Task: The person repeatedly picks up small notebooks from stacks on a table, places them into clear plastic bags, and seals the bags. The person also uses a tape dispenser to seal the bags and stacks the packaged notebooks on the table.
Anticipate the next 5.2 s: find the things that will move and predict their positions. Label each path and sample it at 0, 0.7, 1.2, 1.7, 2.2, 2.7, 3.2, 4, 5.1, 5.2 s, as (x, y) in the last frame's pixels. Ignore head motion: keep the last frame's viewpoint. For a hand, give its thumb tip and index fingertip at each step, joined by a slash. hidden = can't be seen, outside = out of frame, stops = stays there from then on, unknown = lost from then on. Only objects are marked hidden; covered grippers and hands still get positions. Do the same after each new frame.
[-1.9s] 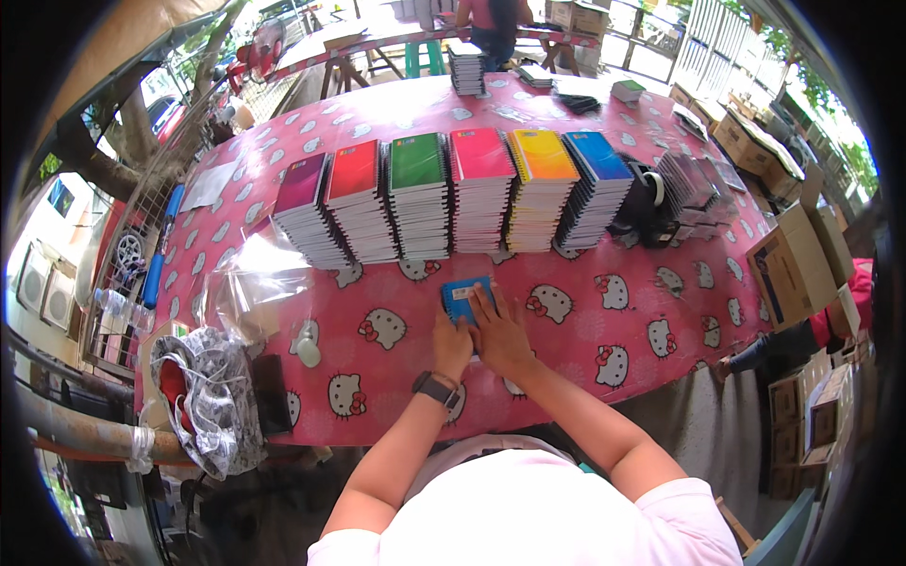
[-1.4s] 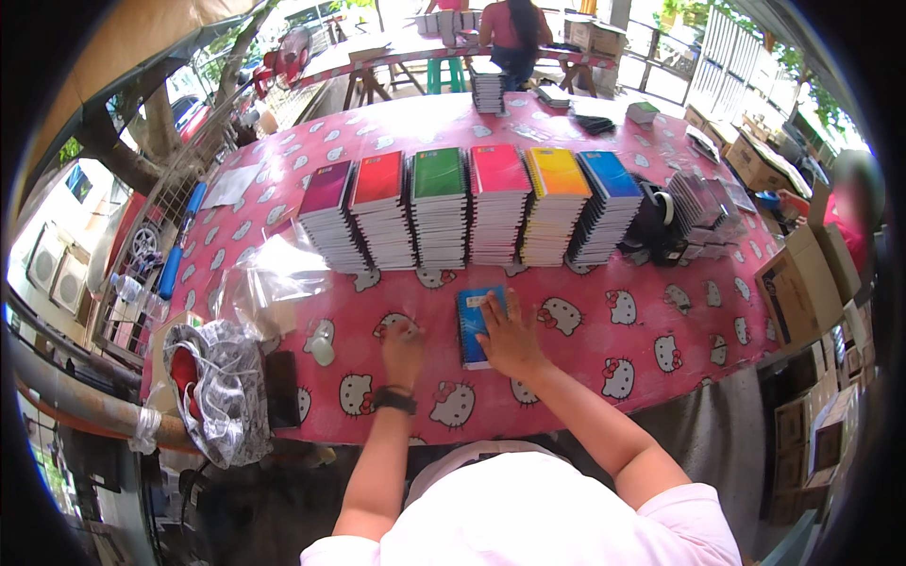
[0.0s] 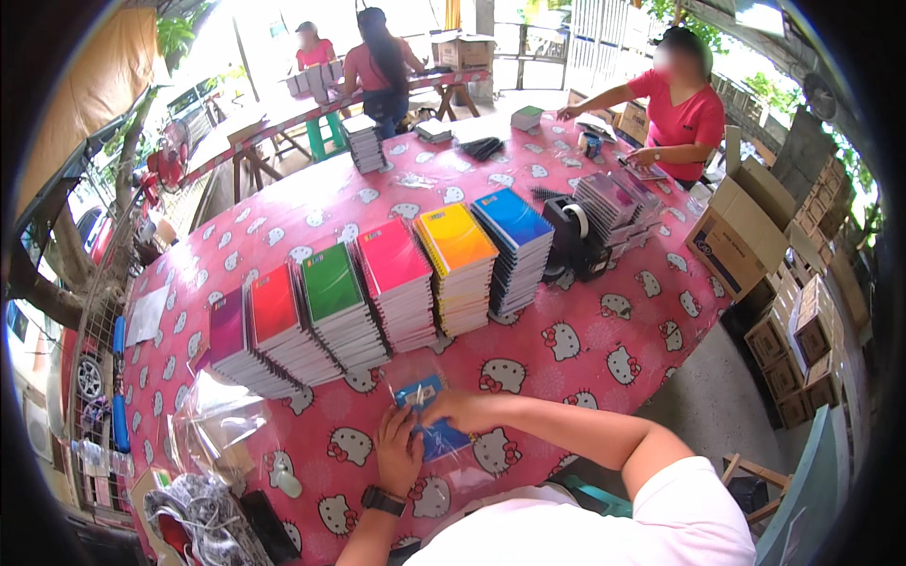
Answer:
bundle of small spiral notebooks with blue and purple covers: (432, 417) (429, 420) (424, 423) (427, 423) (433, 417) (435, 415) (438, 412) (440, 407) (498, 418) (500, 415)
clear plastic wrapper: (429, 413) (430, 417) (424, 423) (427, 423) (433, 417) (435, 415) (439, 415) (435, 401) (495, 412) (495, 408)
left hand: (419, 435)/(412, 410) (435, 432)/(422, 398) (431, 437)/(417, 402) (436, 434)/(420, 398) (438, 418)/(400, 383) (433, 421)/(416, 392) (441, 427)/(430, 387) (442, 423)/(399, 399) (494, 468)/(484, 425) (492, 467)/(492, 419)
right hand: (440, 435)/(424, 419) (433, 449)/(418, 380) (554, 267)/(553, 258) (606, 245)/(606, 249) (458, 405)/(443, 355) (441, 434)/(436, 360) (447, 386)/(447, 353) (455, 411)/(456, 384) (549, 418)/(511, 420) (548, 419)/(510, 422)

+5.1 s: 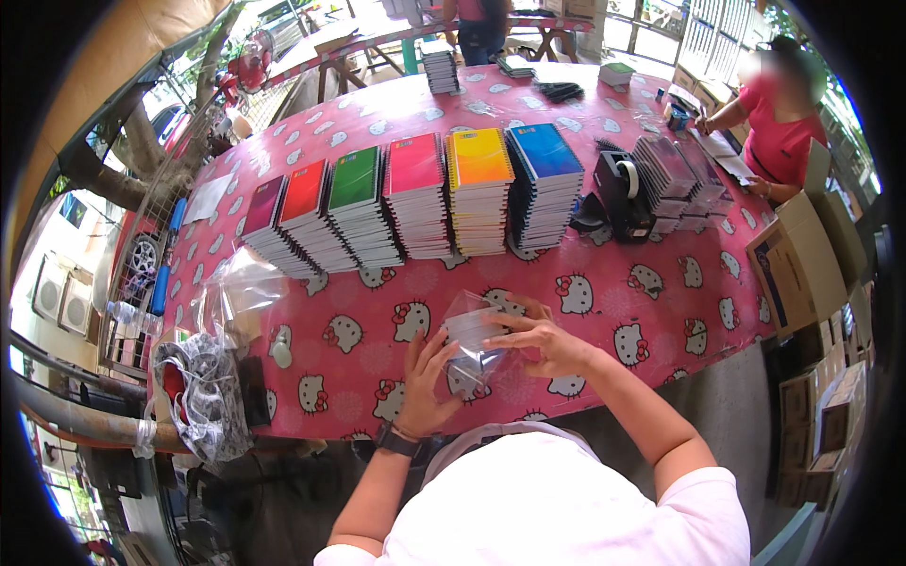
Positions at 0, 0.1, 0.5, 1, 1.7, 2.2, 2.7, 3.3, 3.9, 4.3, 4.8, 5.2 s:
left hand: (458, 393)/(457, 344) (456, 391)/(466, 341) (455, 395)/(484, 348) (455, 392)/(484, 347) (473, 391)/(470, 318) (421, 325)/(421, 303) (482, 336)/(454, 303) (461, 326)/(468, 312) (463, 363)/(474, 329) (461, 363)/(473, 330) (464, 362)/(477, 333) (468, 363)/(478, 349)
right hand: (529, 365)/(484, 349) (529, 366)/(483, 351) (585, 259)/(576, 242) (649, 219)/(649, 223) (521, 327)/(544, 298) (518, 344)/(507, 332) (482, 353)/(491, 293) (482, 330)/(478, 314) (511, 335)/(511, 328) (642, 206)/(644, 212) (582, 244)/(584, 251) (493, 352)/(501, 367)

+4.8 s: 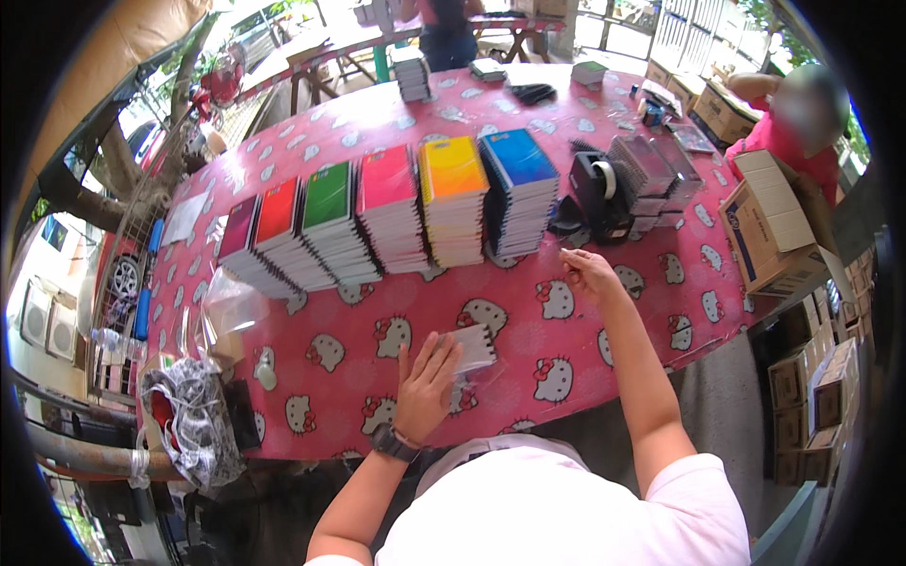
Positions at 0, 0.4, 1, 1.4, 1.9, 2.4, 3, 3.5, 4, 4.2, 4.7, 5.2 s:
bundle of small spiral notebooks with blue and purple covers: (464, 354) (464, 351) (472, 351) (478, 347) (493, 329) (485, 339) (490, 339) (483, 346) (487, 341) (485, 341) (489, 341) (491, 337)
clear plastic wrapper: (467, 358) (464, 354) (471, 354) (476, 344) (493, 328) (485, 331) (486, 331) (483, 345) (485, 331) stops
left hand: (448, 376)/(459, 346) (453, 376)/(461, 362) (469, 385)/(468, 351) (501, 425)/(501, 392) (489, 348)/(463, 292) (500, 365)/(449, 306) (448, 349)/(438, 331) (462, 385)/(489, 347) (462, 383)/(492, 348) (460, 386)/(488, 349) (469, 392)/(493, 350) (481, 375)/(491, 335)
right hand: (561, 249)/(563, 256) (476, 365)/(485, 379) (480, 369)/(488, 380) (511, 355)/(495, 340) (514, 330)/(507, 278) (508, 358)/(516, 299) (537, 366)/(504, 349) (530, 386)/(498, 370) (621, 208)/(626, 209) (616, 206)/(619, 211) (499, 303)/(514, 310) (529, 343)/(537, 324)

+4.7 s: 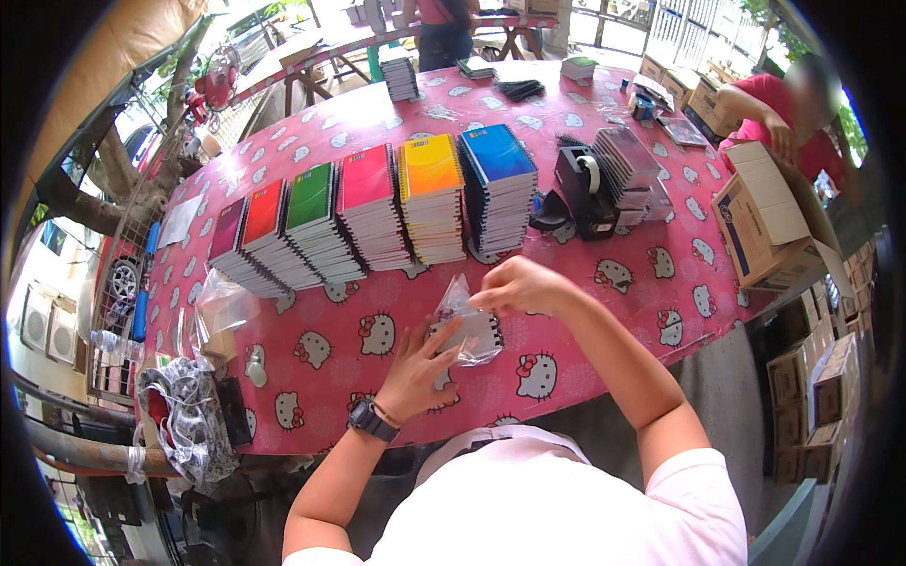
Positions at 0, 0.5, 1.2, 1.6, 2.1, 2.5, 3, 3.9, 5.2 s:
bundle of small spiral notebooks with blue and purple covers: (469, 337) (461, 340) (470, 351) (483, 355) (479, 348) (470, 342) (467, 336) (459, 345) (661, 266)
clear plastic wrapper: (466, 328) (460, 332) (470, 351) (483, 355) (479, 348) (470, 342) (467, 336) (459, 345) (661, 266)
left hand: (450, 388)/(472, 346) (462, 372)/(470, 331) (467, 364)/(460, 329) (453, 354)/(455, 341) (446, 325)/(407, 278) (465, 372)/(459, 343) (478, 376)/(467, 341) (491, 380)/(477, 338) (381, 357)/(380, 350)
right hand: (475, 298)/(492, 305) (508, 338)/(515, 319) (476, 351)/(470, 331) (459, 359)/(462, 333) (448, 332)/(462, 320) (454, 326)/(453, 319) (600, 203)/(604, 209) (463, 335)/(481, 309) (644, 244)/(654, 217)

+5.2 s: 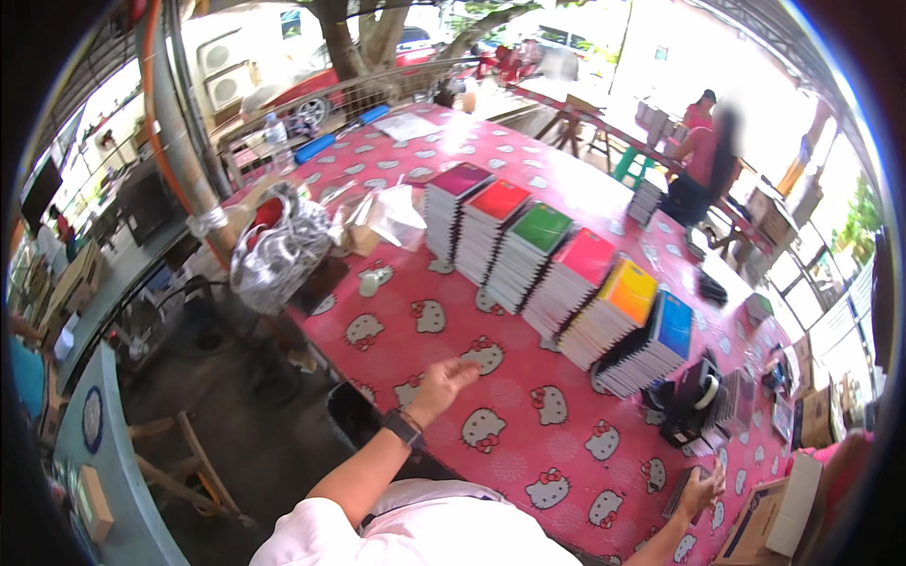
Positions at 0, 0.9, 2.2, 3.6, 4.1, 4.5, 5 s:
pile of clear plastic bags: (382, 216) (386, 201) (504, 231) hidden hidden hidden hidden
left hand: (475, 372)/(477, 367) (394, 224)/(392, 224) (415, 369)/(403, 347) (322, 380)/(317, 369) (163, 337)/(159, 335) (160, 323)/(168, 330) (157, 348)/(155, 351)
right hand: (691, 470)/(714, 458) (476, 394)/(477, 385) (479, 269)/(477, 240) (303, 319)/(301, 318) (218, 291)/(229, 277) (210, 274)/(224, 275) (200, 320)/(204, 310)

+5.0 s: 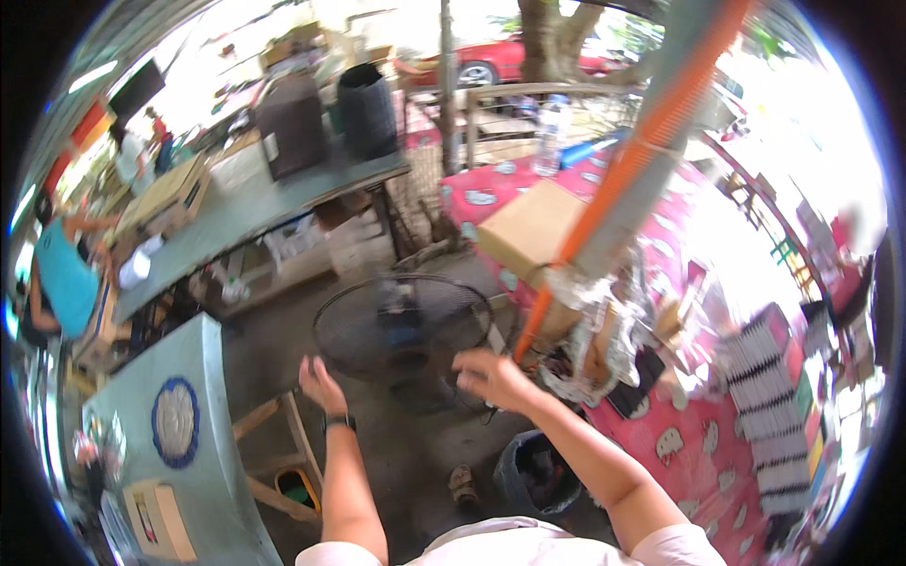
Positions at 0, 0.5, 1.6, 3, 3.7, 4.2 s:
purple spiral notebook: hidden (771, 319) (771, 319) (797, 365) (802, 347) (765, 313)
left hand: (316, 360)/(306, 357) (632, 409)/(623, 391) (699, 470)/(713, 446) (705, 486)/(711, 465) (714, 488)/(718, 465) (711, 463)/(710, 439)
right hand: (461, 382)/(459, 360) (739, 497)/(744, 489) (717, 513)/(735, 500) (806, 370)/(810, 363) (814, 344)/(816, 335) (759, 331)/(756, 330)

